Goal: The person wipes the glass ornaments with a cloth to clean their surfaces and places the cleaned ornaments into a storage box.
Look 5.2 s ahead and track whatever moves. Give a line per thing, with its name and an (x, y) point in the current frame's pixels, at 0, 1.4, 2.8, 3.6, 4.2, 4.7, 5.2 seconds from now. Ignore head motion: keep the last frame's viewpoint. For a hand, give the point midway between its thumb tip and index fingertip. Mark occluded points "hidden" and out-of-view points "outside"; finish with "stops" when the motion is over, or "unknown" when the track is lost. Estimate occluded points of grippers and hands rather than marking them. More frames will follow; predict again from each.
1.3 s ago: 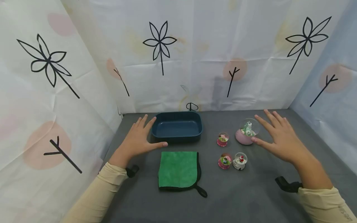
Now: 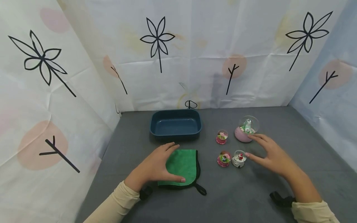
green cloth with black trim: (181, 167) (181, 167) (184, 165) (184, 162) (183, 157) (186, 153) (191, 152)
small white-base snow globe with red figure: (239, 159) (239, 159) (240, 159) (244, 155) (242, 150) (234, 150) (224, 151)
left hand: (181, 162) (183, 168) (183, 165) (183, 162) (184, 157) (188, 152) (193, 151)
right hand: (247, 147) (240, 159) (238, 163) (243, 159) (243, 154) (235, 153) (225, 154)

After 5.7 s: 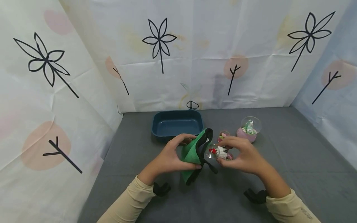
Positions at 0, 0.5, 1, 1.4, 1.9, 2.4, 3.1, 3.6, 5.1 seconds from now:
green cloth with black trim: (194, 154) (193, 155) (191, 155) (190, 155) (188, 155) stops
small white-base snow globe with red figure: (218, 152) (211, 150) (205, 149) (202, 149) (199, 148) (198, 147) stops
left hand: (198, 153) (197, 152) (197, 151) (197, 151) (195, 148) stops
right hand: (218, 155) (213, 153) (207, 152) (203, 152) (203, 152) stops

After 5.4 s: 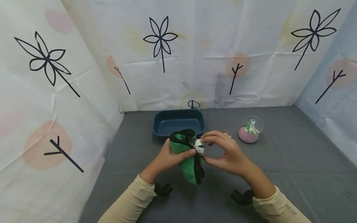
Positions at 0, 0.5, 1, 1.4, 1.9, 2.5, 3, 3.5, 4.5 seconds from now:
small white-base snow globe with red figure: (197, 146) (198, 146) (199, 147) (198, 147) (212, 142) (210, 144) (207, 146) (204, 150) (200, 146)
right hand: (202, 151) (202, 150) (203, 150) (202, 151) (209, 145) (208, 146) (206, 150) (201, 153) (202, 149)

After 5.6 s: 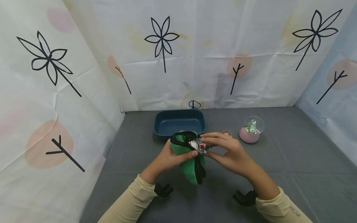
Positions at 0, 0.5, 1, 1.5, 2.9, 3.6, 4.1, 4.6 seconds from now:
green cloth with black trim: (188, 155) (189, 155) (186, 153) (189, 154) (190, 154) (189, 155) (188, 155) (182, 148)
small white-base snow globe with red figure: (199, 146) (200, 146) (198, 145) (199, 147) (199, 147) (200, 146) (201, 145) (207, 137)
left hand: (196, 146) (197, 146) (194, 144) (197, 146) (198, 148) (198, 148) (195, 145) (188, 140)
right hand: (203, 150) (203, 148) (208, 143) (202, 151) (202, 148) (202, 149) (205, 148) (212, 138)

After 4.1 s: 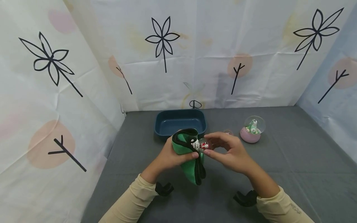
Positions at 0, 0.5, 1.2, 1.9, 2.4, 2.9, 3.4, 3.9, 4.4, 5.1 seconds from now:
green cloth with black trim: (189, 154) (183, 148) (169, 141) (153, 134) (148, 133) (146, 133) (150, 135) (150, 135) (152, 136) (154, 137)
small white-base snow globe with red figure: (201, 145) (208, 136) (198, 134) (179, 127) (171, 126) (167, 126) (167, 128) hidden hidden hidden
left hand: (195, 144) (189, 140) (175, 137) (159, 131) (153, 130) (152, 130) (155, 131) (156, 132) (157, 133) (160, 135)
right hand: (205, 148) (212, 138) (198, 132) (177, 125) (168, 123) (163, 125) (161, 127) (162, 126) (166, 124) (182, 126)

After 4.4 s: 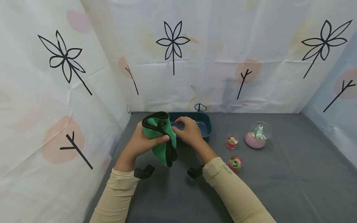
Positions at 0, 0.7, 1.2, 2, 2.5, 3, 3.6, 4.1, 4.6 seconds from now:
green cloth with black trim: (161, 136) (163, 137) (166, 139) (168, 140) (169, 140) (169, 140) (170, 141) (171, 141) (172, 143)
small pink-base snow globe: (234, 164) (234, 164) (234, 164) (234, 164) (236, 162) (236, 161) (237, 162) (237, 162) (227, 153)
left hand: (166, 134) (169, 135) (172, 137) (175, 138) (176, 139) (175, 138) (176, 139) stops
right hand: (173, 126) (190, 128) (215, 141) (232, 158) (233, 163) (233, 166) (233, 166) (233, 166) (228, 158)

